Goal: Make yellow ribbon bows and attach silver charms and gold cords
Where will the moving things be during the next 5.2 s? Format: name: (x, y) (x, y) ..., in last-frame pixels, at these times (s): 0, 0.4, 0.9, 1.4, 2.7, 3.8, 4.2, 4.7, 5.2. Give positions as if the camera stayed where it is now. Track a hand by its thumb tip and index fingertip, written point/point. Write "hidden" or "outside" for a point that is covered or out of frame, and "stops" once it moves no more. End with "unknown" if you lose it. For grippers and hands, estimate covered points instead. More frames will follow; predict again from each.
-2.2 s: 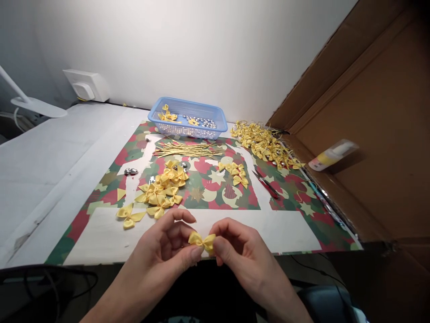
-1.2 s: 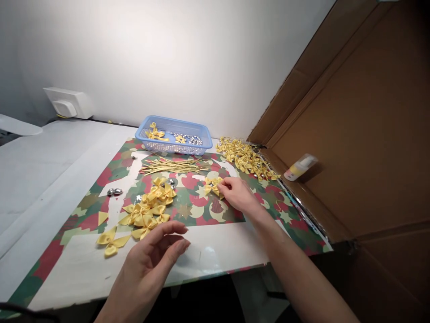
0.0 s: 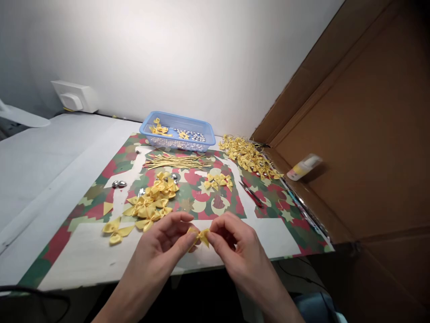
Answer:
yellow ribbon bow: (202, 237) (196, 252) (196, 258) (195, 254) (192, 258) (192, 258) (193, 252) (202, 242) (226, 186)
left hand: (197, 228)/(193, 222) (199, 230)/(199, 228) (190, 242)/(190, 240) (190, 254)/(197, 242) (188, 248)/(184, 260) (194, 259)/(187, 231) (191, 245)/(189, 231) (194, 237)/(193, 222) (185, 243)/(187, 235)
right hand: (211, 230)/(213, 243) (200, 243)/(196, 245) (207, 240)/(199, 242) (203, 252)/(199, 257) (204, 249)/(205, 262) (200, 231)/(198, 243) (197, 242)/(200, 262) (211, 227)/(213, 239) (230, 186)/(232, 184)

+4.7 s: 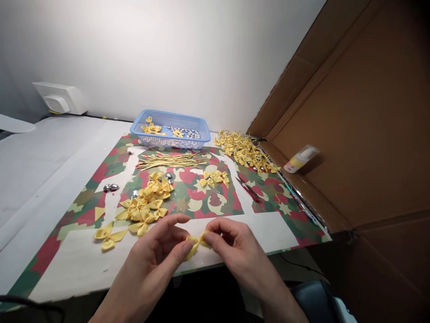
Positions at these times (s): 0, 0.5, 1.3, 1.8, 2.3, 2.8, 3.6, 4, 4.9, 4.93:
yellow ribbon bow: (198, 242) (223, 183) (219, 184) (222, 185) stops
yellow ribbon bow: hidden hidden hidden (164, 187) (173, 236) (187, 252) (192, 259) (189, 262) stops
left hand: (190, 237)/(188, 222) (181, 243)/(184, 234) (179, 247)/(188, 245) (176, 249)/(186, 246) (160, 231)/(166, 224) (187, 251)/(188, 242) (189, 257)/(189, 249) (183, 260)/(186, 266) (180, 264)/(177, 277) (181, 264)/(179, 273)
right hand: (207, 226)/(210, 238) (227, 182)/(229, 180) (220, 182)/(220, 181) (171, 185)/(166, 182) (184, 228)/(180, 217) (199, 239)/(193, 229) (205, 244)/(195, 246) (200, 253)/(194, 263) (202, 256)/(197, 267) (202, 255)/(199, 267)

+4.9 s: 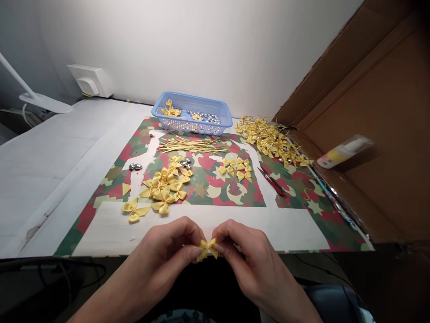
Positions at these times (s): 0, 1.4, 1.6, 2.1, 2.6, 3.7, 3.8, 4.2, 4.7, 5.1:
yellow ribbon bow: (208, 249) (204, 242) (204, 243) (208, 240) (233, 187) hidden hidden hidden (228, 175) (228, 175)
yellow ribbon bow: hidden hidden hidden hidden hidden hidden (189, 177) (201, 193) (188, 227) (193, 231)
left hand: (201, 247)/(198, 255) (208, 242)/(203, 218) (208, 242)/(204, 217) (205, 228)/(203, 212) (198, 222)/(201, 209) (193, 236)/(203, 238) (191, 234)/(202, 237) (174, 217)/(180, 216) (187, 221)/(184, 201) (188, 230)/(190, 210)
right hand: (221, 242)/(218, 252) (210, 234)/(212, 246) (208, 227)/(212, 249) (214, 225)/(213, 238) (238, 181)/(237, 189) (207, 179)/(199, 177) (197, 181)/(186, 177) (197, 182)/(197, 193) (196, 223)/(196, 214) (198, 231)/(195, 216)

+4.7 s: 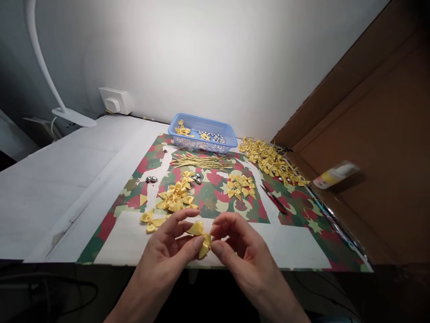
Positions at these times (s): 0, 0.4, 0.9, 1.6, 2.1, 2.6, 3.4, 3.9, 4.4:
yellow ribbon bow: (202, 239) (206, 243) (209, 257) (215, 249) (254, 201) stops
yellow ribbon bow: hidden hidden hidden hidden hidden hidden (204, 201) (209, 241) (214, 247)
left hand: (205, 231)/(200, 213) (206, 240)/(205, 222) (213, 247)/(210, 235) (199, 221)/(205, 226) (209, 236)/(207, 233) unknown
right hand: (214, 233)/(213, 225) (215, 241)/(211, 228) (227, 239)/(219, 238) (231, 235)/(225, 232) (268, 198)/(265, 197) (265, 202)/(257, 205) (213, 203)/(211, 211) (225, 229)/(218, 229) (223, 236)/(217, 236)

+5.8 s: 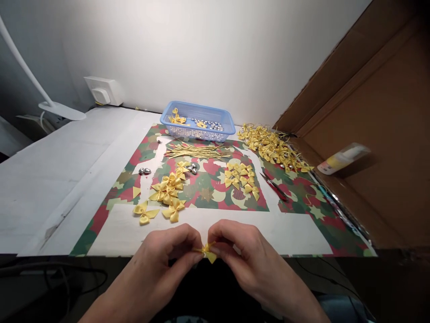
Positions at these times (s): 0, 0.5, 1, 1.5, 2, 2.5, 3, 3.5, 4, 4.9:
yellow ribbon bow: (206, 252) (205, 254) (205, 254) (206, 243) (204, 246) (203, 250) (205, 247) (206, 244) (217, 230) (232, 190)
left hand: (201, 251)/(202, 262) (203, 249)/(197, 264) (207, 247)/(200, 254) (205, 245)/(201, 223) (208, 255)/(200, 221) (209, 253)/(206, 230) (208, 240)/(202, 225) (208, 236)/(202, 223) (203, 233)/(204, 210) (197, 242)/(203, 242)
right hand: (215, 244)/(213, 254) (216, 247)/(215, 258) (216, 247)/(216, 258) (206, 245)/(206, 248) (208, 221)/(207, 227) (205, 226)/(209, 245) (218, 220)/(213, 239) (220, 218)/(210, 212) (224, 214)/(221, 209) (240, 195)/(226, 193)

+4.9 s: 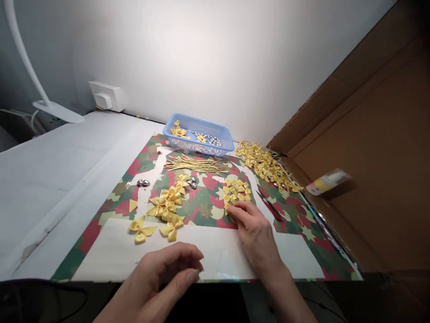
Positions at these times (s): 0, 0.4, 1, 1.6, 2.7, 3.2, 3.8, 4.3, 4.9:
yellow ribbon bow: (170, 230) (170, 232) (190, 235) (203, 239) (206, 268) (207, 271) (202, 274) (204, 278) (206, 267)
yellow ribbon bow: (177, 221) (177, 221) (189, 224) (199, 230) stops
left hand: (199, 265)/(204, 265) (188, 284)/(194, 292) (189, 238)/(188, 230) (197, 248)/(192, 229) (205, 249)/(201, 243) (203, 263)/(206, 254) (196, 266)/(194, 282) (198, 267)/(193, 287) (202, 267)/(203, 249)
right hand: (239, 213)/(225, 210) (183, 223)/(177, 221) (197, 223)/(196, 227) (210, 235)/(203, 239) (213, 252)/(205, 233) (213, 262)/(206, 255) (217, 266)/(211, 278) (215, 270)/(214, 281) (210, 269)/(203, 271)

